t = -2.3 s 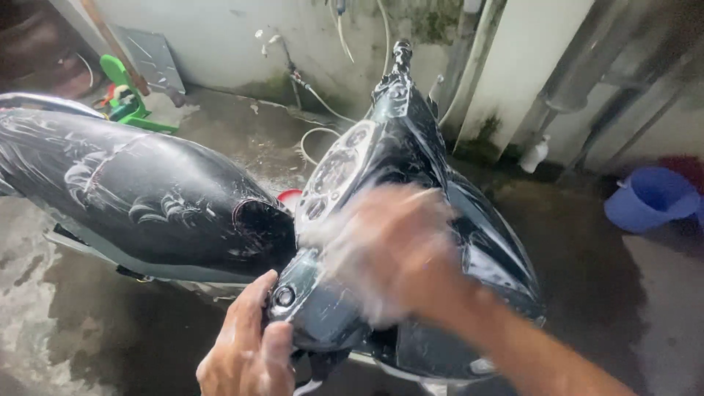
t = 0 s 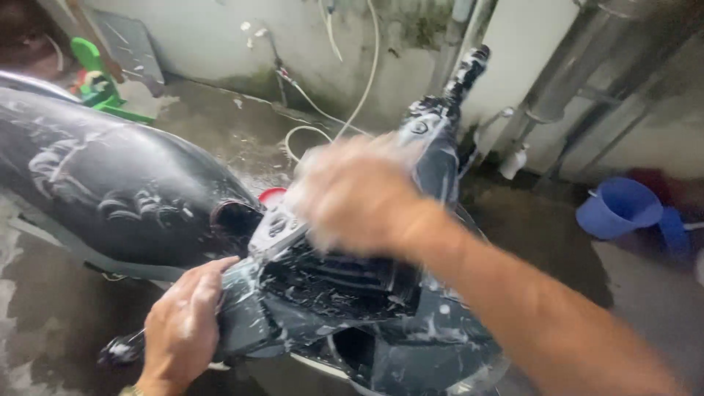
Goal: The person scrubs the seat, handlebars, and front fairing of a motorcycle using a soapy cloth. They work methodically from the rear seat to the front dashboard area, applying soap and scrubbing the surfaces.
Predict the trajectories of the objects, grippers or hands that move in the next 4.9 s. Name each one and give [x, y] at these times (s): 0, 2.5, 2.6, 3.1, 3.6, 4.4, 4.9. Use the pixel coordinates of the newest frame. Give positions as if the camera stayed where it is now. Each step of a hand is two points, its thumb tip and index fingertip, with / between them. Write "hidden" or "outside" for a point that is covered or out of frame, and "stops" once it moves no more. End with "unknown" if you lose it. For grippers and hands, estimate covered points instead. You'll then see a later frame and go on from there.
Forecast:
soapy white cloth: [330, 181] [433, 157] [401, 208] [402, 178] [397, 233] [357, 209] [327, 256]
left hand: [209, 278]/[238, 265] [313, 232]/[300, 193] [310, 234]/[299, 195] [304, 235]/[291, 201] [314, 239]/[298, 201] [271, 245]/[284, 204] [236, 279]/[257, 244]
right hand: [318, 193]/[332, 211] [448, 198]/[448, 162] [424, 234]/[417, 202] [408, 206]/[397, 181] [405, 265]/[402, 229] [361, 254]/[369, 227] [309, 296]/[327, 265]

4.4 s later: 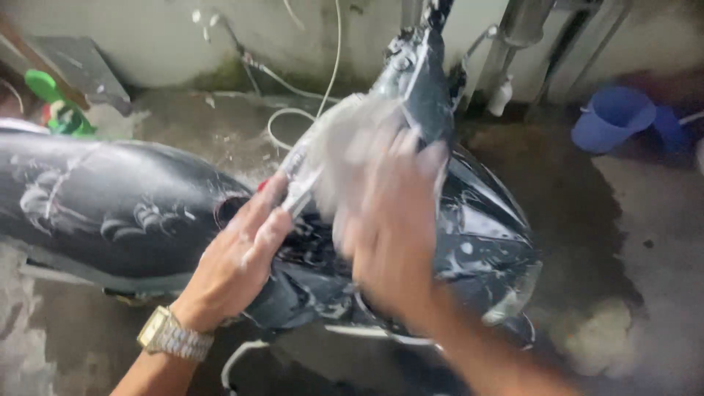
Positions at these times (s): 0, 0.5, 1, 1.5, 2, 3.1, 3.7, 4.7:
soapy white cloth: [354, 154] [335, 210] [295, 246] [198, 254] [328, 228] [357, 115] [441, 29] [425, 24]
left hand: [277, 210]/[279, 171] [251, 255]/[263, 219] [222, 281]/[254, 238] [161, 251]/[216, 213] [272, 278]/[254, 219] [316, 213]/[286, 145] [367, 147]/[357, 86] [353, 127]/[358, 98]
right hand: [369, 199]/[370, 168] [327, 253]/[337, 219] [343, 225]/[323, 214] [185, 268]/[205, 244] [313, 248]/[320, 237] [372, 135]/[368, 89] [433, 51]/[437, 20] [419, 81]/[437, 42]

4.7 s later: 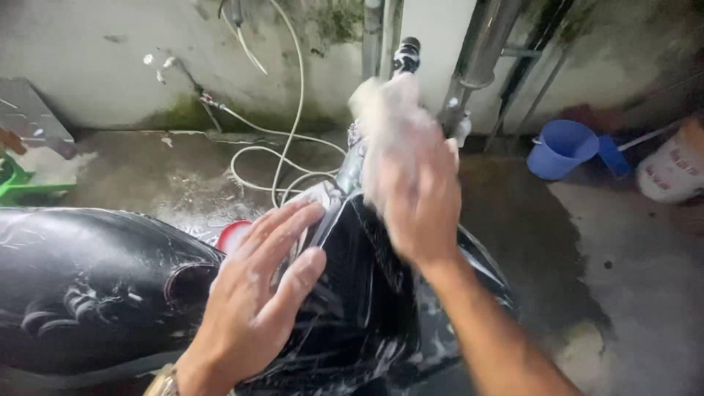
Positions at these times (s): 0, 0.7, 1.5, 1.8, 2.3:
soapy white cloth: [391, 126] [365, 271] [366, 357] [322, 359] [197, 342]
left hand: [316, 257]/[321, 210] [307, 266]/[314, 226] [204, 364]/[219, 287] [147, 383]/[177, 313] outside/[204, 259]
right hand: [389, 187]/[405, 144] [367, 321]/[384, 266] outside/[379, 368] outside/[324, 358] outside/[199, 307]

